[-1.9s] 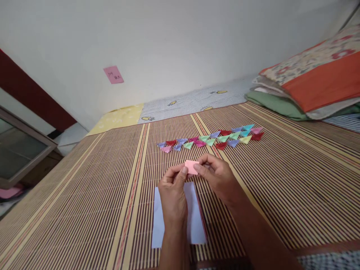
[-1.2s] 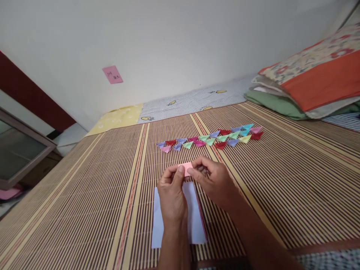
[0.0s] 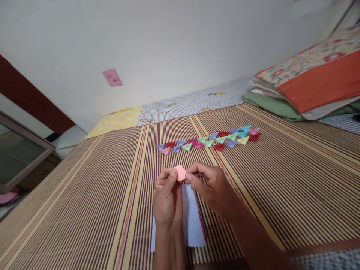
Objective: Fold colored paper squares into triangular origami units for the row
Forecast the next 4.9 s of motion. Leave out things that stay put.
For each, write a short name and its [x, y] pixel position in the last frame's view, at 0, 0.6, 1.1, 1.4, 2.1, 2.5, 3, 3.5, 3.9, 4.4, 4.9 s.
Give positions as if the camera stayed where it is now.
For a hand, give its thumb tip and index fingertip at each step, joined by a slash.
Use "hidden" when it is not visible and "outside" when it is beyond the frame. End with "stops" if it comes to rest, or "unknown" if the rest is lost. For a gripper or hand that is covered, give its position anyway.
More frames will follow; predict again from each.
pink origami paper: [180, 173] [190, 178] [191, 179] [192, 181] [186, 170] [187, 172] [187, 173] [190, 173] [188, 173] [187, 174] [186, 176]
left hand: [178, 170]/[174, 173] [186, 174]/[185, 178] [189, 173]/[189, 181] [187, 171]/[188, 180] [187, 175]/[184, 168] [186, 178]/[184, 171] [185, 178]/[185, 174] [189, 176]/[190, 176] [189, 173]/[186, 176] [191, 171]/[186, 170] [188, 173]/[186, 182]
right hand: [186, 175]/[188, 183] [193, 171]/[201, 187] [193, 171]/[203, 185] [190, 176]/[200, 186] [192, 173]/[189, 169] [191, 178]/[190, 171] [189, 177]/[191, 175] [192, 171]/[194, 177] [191, 169]/[193, 174] [191, 169]/[193, 172] [188, 172]/[191, 182]

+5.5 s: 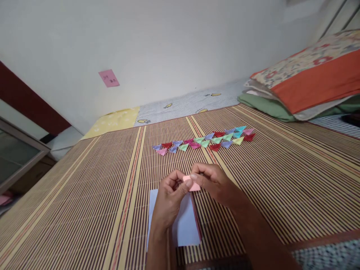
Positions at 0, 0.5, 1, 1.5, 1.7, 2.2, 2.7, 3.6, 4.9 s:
pink origami paper: [191, 183] [185, 169] [187, 169] [183, 169] [180, 169] [180, 166] [180, 166] [181, 168] [178, 170]
left hand: [193, 179]/[189, 186] [183, 170]/[182, 177] [189, 170]/[187, 173] [184, 172]/[182, 169] [178, 172]/[178, 171] [180, 172]/[178, 171] [179, 170]/[176, 172] [180, 170]/[172, 166] [179, 171]/[180, 177]
right hand: [189, 175]/[199, 186] [186, 175]/[191, 180] [192, 169]/[192, 172] [189, 170]/[184, 174] [188, 171]/[181, 172] [186, 170]/[186, 174] [184, 169]/[186, 172] [186, 167]/[191, 169] [184, 170]/[187, 181]

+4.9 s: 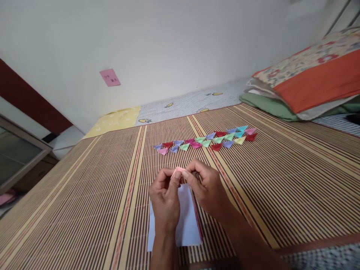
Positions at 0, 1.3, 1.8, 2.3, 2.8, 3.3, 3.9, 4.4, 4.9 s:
pink origami paper: [179, 170] [183, 176] [186, 178] [189, 179] [189, 178] [191, 179] [189, 182] [191, 185] [186, 179]
left hand: [180, 171]/[182, 177] [183, 174]/[182, 174] [187, 173]/[189, 180] [189, 173]/[192, 180] [189, 173]/[192, 180] [189, 173]/[192, 182] [190, 175]/[189, 182] [192, 178]/[191, 183] [188, 174]/[187, 178]
right hand: [185, 170]/[188, 181] [190, 170]/[189, 180] [189, 170]/[185, 174] [192, 171]/[189, 176] [194, 170]/[192, 176] [197, 170]/[195, 177] [194, 174]/[194, 181] [192, 176]/[193, 182] [196, 173]/[198, 178]

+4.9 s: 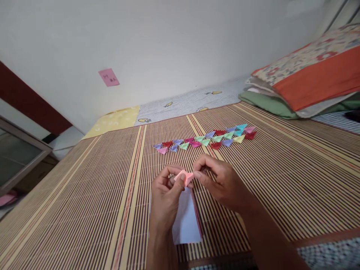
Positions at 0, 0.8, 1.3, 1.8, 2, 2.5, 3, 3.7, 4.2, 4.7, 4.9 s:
pink origami paper: [185, 178] [188, 174] [193, 172] [200, 177] [198, 187] [185, 178] [187, 174] [187, 177] [187, 175] [185, 175] [182, 175]
left hand: [188, 172]/[187, 177] [189, 173]/[190, 177] [194, 174]/[199, 176] [195, 173]/[192, 174] [199, 178]/[193, 174] [185, 173]/[181, 164] [186, 172]/[188, 173] [186, 172]/[188, 178] [187, 172]/[189, 177] [184, 173]/[188, 176] [181, 173]/[186, 176]
right hand: [195, 172]/[197, 177] [198, 169]/[194, 174] [202, 166]/[198, 173] [204, 163]/[199, 168] [198, 171]/[196, 176] [198, 167]/[199, 173] [193, 169]/[192, 175] [191, 171]/[187, 174] [197, 167]/[196, 174] [195, 171]/[189, 176] [191, 173]/[189, 179]

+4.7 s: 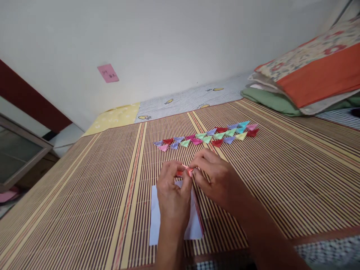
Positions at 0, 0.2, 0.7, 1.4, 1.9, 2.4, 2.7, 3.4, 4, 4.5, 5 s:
pink origami paper: [186, 172] [183, 172] [190, 170] [196, 171] [194, 171] [190, 171] [188, 171] [187, 179] [187, 177] [187, 174] [188, 172]
left hand: [186, 170]/[190, 174] [183, 170]/[187, 173] [189, 170]/[194, 173] [195, 172]/[202, 170] [194, 171]/[200, 169] [182, 159]/[193, 157] [189, 168]/[196, 165] [189, 173]/[196, 172] [187, 172]/[189, 168] [190, 171]/[192, 170] [184, 158]/[193, 163]
right hand: [196, 168]/[190, 173] [193, 171]/[190, 176] [194, 167]/[193, 174] [202, 167]/[200, 174] [200, 169]/[199, 174] [195, 171]/[194, 172] [193, 172]/[191, 175] [191, 177]/[192, 182] [189, 174]/[190, 179] [190, 172]/[190, 179] [190, 169]/[188, 173]

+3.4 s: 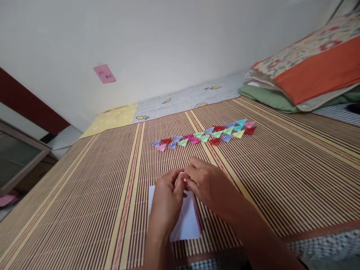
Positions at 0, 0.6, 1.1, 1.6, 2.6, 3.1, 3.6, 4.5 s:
pink origami paper: [184, 178] [184, 177] [184, 174] [185, 172] [182, 171] [182, 170] [182, 173] [183, 176]
left hand: [186, 172]/[193, 172] [183, 172]/[186, 168] [187, 171]/[189, 169] [180, 158]/[190, 163] [178, 165]/[185, 163] [177, 165]/[184, 155] [179, 165]/[184, 163] [181, 165]/[187, 167]
right hand: [188, 176]/[189, 182] [186, 173]/[187, 179] [187, 171]/[187, 179] [187, 169]/[185, 173] [186, 168]/[181, 171] [188, 169]/[186, 171] [186, 170]/[184, 172] [189, 175]/[185, 177]

